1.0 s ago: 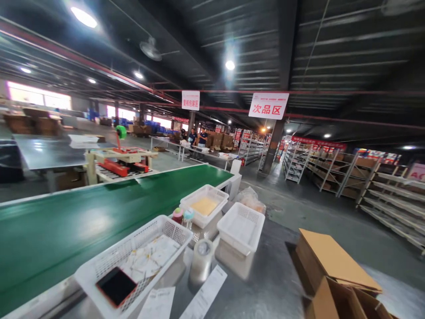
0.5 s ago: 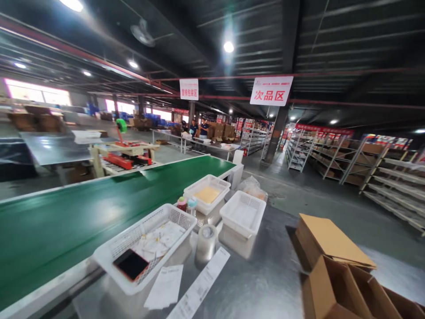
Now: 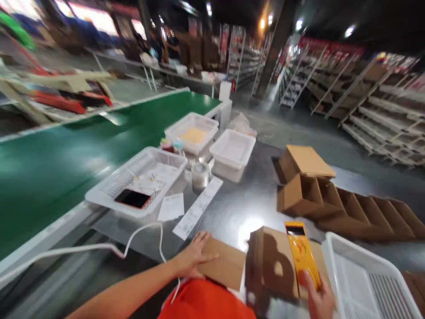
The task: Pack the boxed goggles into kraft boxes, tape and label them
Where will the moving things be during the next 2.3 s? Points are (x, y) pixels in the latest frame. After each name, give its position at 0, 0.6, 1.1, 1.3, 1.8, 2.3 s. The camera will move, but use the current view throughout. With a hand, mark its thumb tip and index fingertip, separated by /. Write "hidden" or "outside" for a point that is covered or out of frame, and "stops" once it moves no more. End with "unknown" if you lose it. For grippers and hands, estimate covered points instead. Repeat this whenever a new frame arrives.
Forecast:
yellow goggles box: (303, 255) (227, 266) (226, 266) (222, 264) (213, 258) (212, 255)
kraft cardboard box: (223, 262) (212, 272) (206, 260) (205, 260) (197, 260) (194, 258)
left hand: (199, 288)/(217, 260) (206, 269)/(215, 251) (207, 244)/(204, 257) (204, 243)/(202, 255) (176, 235)/(176, 242) (192, 245)/(194, 252)
right hand: (303, 265)/(304, 266) (246, 262)/(249, 279) (243, 260)/(249, 278) (238, 259)/(246, 276) (224, 251)/(234, 268) (221, 249)/(232, 266)

